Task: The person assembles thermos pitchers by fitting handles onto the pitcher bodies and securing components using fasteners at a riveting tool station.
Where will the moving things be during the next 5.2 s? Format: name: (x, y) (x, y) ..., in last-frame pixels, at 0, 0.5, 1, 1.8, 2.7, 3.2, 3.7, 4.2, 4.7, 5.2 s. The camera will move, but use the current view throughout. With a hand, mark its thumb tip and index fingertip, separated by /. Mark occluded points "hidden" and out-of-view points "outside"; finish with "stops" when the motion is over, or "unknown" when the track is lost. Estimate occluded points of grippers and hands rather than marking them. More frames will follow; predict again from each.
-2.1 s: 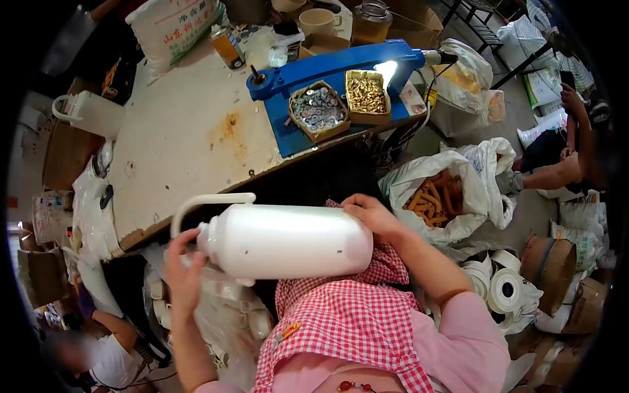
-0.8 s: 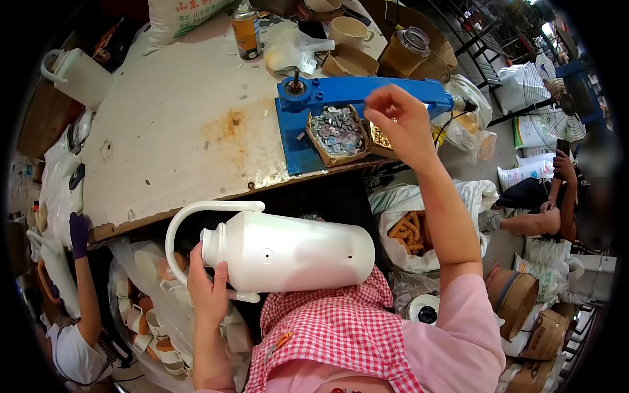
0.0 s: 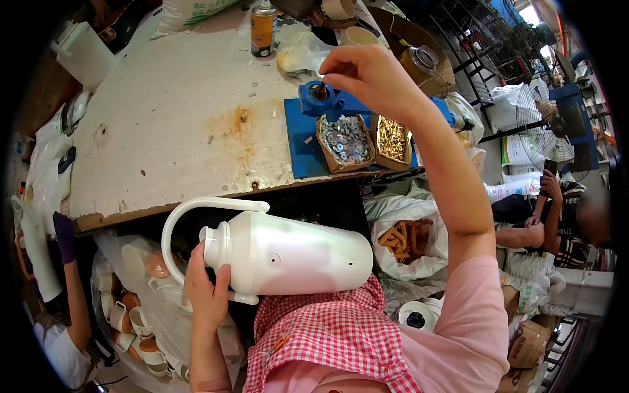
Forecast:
white thermos pitcher body: (290, 255) (296, 256) (294, 258) (290, 258) (201, 182) (336, 95) (352, 99) (355, 101) (372, 113) (345, 96)
left hand: (227, 265)/(206, 241) (211, 252)/(204, 226) (212, 255)/(206, 232) (211, 258)/(204, 237) (99, 252)/(94, 239) (205, 83)/(219, 82) (245, 82)/(252, 83) (253, 80)/(262, 87) (335, 81)/(330, 56) (316, 69)/(307, 51)
right hand: (330, 79)/(328, 71) (344, 90)/(341, 84) (347, 149)/(344, 142) (336, 76)/(338, 74) (286, 144)/(278, 134) (420, 92)/(413, 86) (433, 98)/(426, 93) (431, 98)/(425, 95) (454, 150)/(445, 150) (388, 228)/(389, 230)

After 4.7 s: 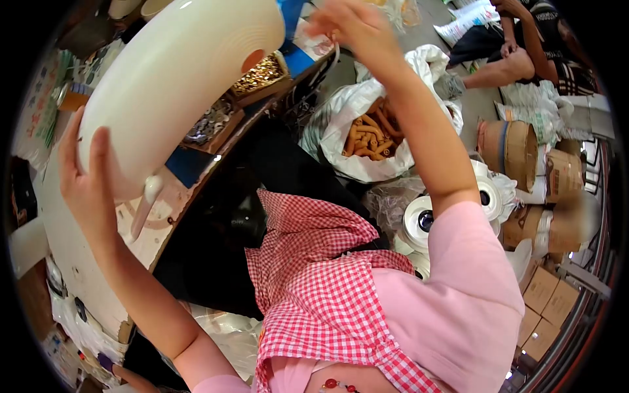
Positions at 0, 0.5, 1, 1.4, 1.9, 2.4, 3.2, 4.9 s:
white thermos pitcher body: (172, 84) (157, 82) (163, 75) (167, 71) (116, 138) (117, 156) (111, 150) (107, 144)
orange plastic handle: hidden hidden (391, 120) (383, 113) (56, 110) (102, 101) (64, 132) (45, 114)
left hand: (96, 127)/(80, 110) (80, 139)/(73, 123) (87, 131)/(79, 117) (99, 130)/(82, 113) (101, 139)/(73, 131) (101, 147)/(79, 135) (102, 147)/(74, 132) (27, 168)/(32, 181)
right hand: (321, 19)/(313, 26) (348, 131)/(353, 131) (388, 124)/(389, 124) (371, 119)/(377, 111) (50, 142)/(74, 109) (63, 116)/(88, 109) (68, 163)/(76, 118) (259, 70)/(258, 73)

